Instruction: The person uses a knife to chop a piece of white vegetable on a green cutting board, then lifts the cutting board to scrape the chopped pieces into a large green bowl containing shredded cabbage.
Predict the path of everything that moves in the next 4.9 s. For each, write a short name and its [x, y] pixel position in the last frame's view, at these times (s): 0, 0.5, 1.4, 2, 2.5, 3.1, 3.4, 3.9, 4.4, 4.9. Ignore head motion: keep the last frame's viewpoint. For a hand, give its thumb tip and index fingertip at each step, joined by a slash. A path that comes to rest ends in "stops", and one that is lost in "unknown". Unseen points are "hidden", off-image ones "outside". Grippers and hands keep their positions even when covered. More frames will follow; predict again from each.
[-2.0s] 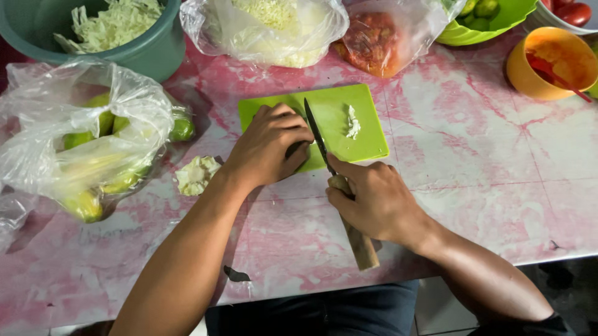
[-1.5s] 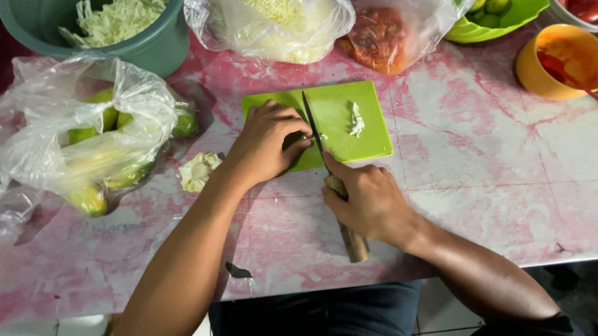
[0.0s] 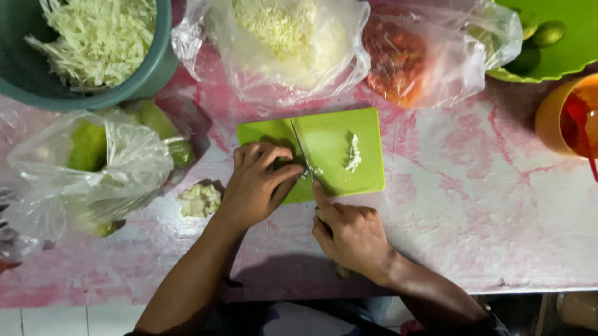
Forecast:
knife with wooden handle: [317, 194] [323, 199] [312, 209] [309, 216] [313, 224] [314, 219] [314, 220] [323, 227] [332, 244] [328, 249]
left hand: [295, 181]/[299, 170] [297, 180]/[300, 170] [295, 183]/[298, 175] [295, 179]/[295, 175] [295, 179]/[292, 174] [296, 180]/[295, 173] [298, 181]/[297, 175] [307, 192]/[306, 186] [318, 203]/[319, 198] [317, 203]/[316, 198]
right hand: [317, 222]/[316, 186] [323, 222]/[318, 180] [311, 223]/[313, 189] [303, 233]/[308, 196] [308, 238]/[311, 200] [309, 233]/[312, 195] [309, 234]/[312, 195] [322, 245]/[324, 204] [326, 262]/[332, 220] [323, 264]/[331, 223]

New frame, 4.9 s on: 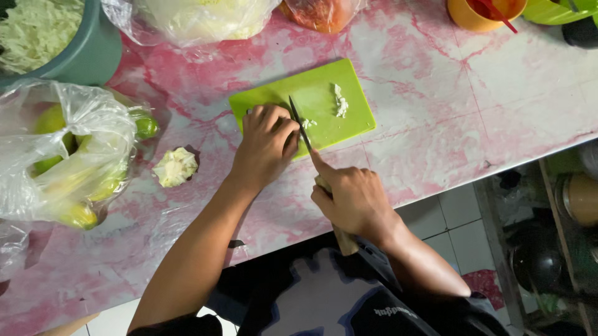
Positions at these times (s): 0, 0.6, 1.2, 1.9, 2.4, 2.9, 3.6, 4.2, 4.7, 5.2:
knife with wooden handle: [319, 174] [300, 172] [295, 170] [302, 179] [346, 153] [335, 161] [316, 171] [311, 170] [308, 172] [302, 180]
small piece of white vegetable: hidden hidden hidden [262, 141] [255, 134] [251, 129] [274, 139] [283, 144] [281, 143] [271, 148]
left hand: [297, 138]/[295, 132] [279, 145]/[276, 138] [277, 151]/[274, 142] [272, 143]/[264, 143] [271, 146]/[264, 124] [258, 138]/[253, 113] [268, 149]/[274, 137] [281, 148]/[278, 142] [281, 149]/[278, 143] [270, 154]/[267, 146]
right hand: [317, 189]/[314, 149] [300, 191]/[295, 150] [294, 190]/[290, 149] [304, 199]/[298, 160] [347, 173]/[345, 137] [339, 184]/[335, 146] [323, 190]/[317, 154] [315, 190]/[310, 154] [312, 193]/[304, 161] [303, 198]/[295, 167]

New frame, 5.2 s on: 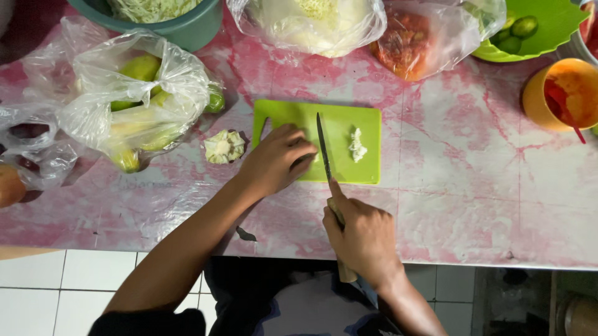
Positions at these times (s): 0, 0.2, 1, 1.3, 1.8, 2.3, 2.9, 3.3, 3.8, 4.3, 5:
knife with wooden handle: [333, 196] [328, 196] [318, 191] [319, 194] [312, 185] [311, 190] [309, 190] [307, 189] [313, 187] [307, 189] [304, 187]
small piece of white vegetable: [315, 157] [306, 159] hidden hidden hidden hidden hidden hidden [293, 155] [293, 157] hidden
left hand: [311, 162]/[312, 154] [301, 163]/[303, 156] [299, 162]/[299, 153] [299, 166]/[302, 157] [297, 164]/[297, 156] [296, 163]/[297, 155] [296, 162]/[293, 156] [292, 165]/[293, 156] [291, 162]/[287, 153] [288, 165]/[290, 156] [286, 162]/[286, 153]
right hand: [327, 212]/[331, 182] [324, 213]/[326, 183] [316, 209]/[317, 178] [315, 208]/[316, 176] [311, 203]/[311, 172] [307, 206]/[309, 173] [306, 208]/[308, 173] [305, 206]/[308, 171] [310, 205]/[313, 171] [304, 206]/[307, 173] [302, 205]/[303, 170]

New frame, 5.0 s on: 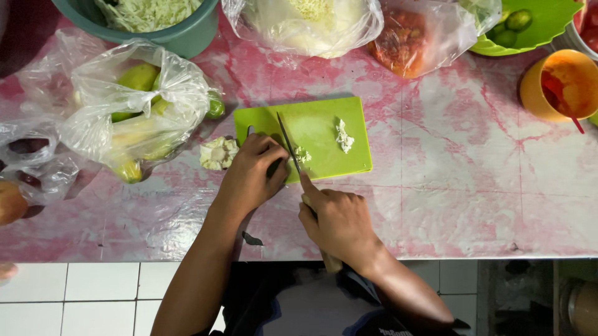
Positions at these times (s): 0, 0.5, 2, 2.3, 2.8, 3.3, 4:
knife with wooden handle: [305, 190] [299, 189] [300, 195] [298, 190] [304, 183] [340, 179] [385, 187]
green cutting board: [303, 141] [303, 141] [303, 141] [303, 141] [303, 141] [313, 133] [321, 156]
left hand: [285, 166]/[285, 158] [283, 168]/[285, 158] [283, 169]/[282, 159] [281, 168]/[282, 158] [273, 171]/[275, 157] [277, 168]/[274, 161] [267, 173]/[264, 138]
right hand: [303, 208]/[303, 174] [296, 206]/[299, 171] [298, 209]/[298, 173] [296, 207]/[297, 170] [300, 201]/[305, 165] [337, 197]/[340, 161] [381, 206]/[391, 175]

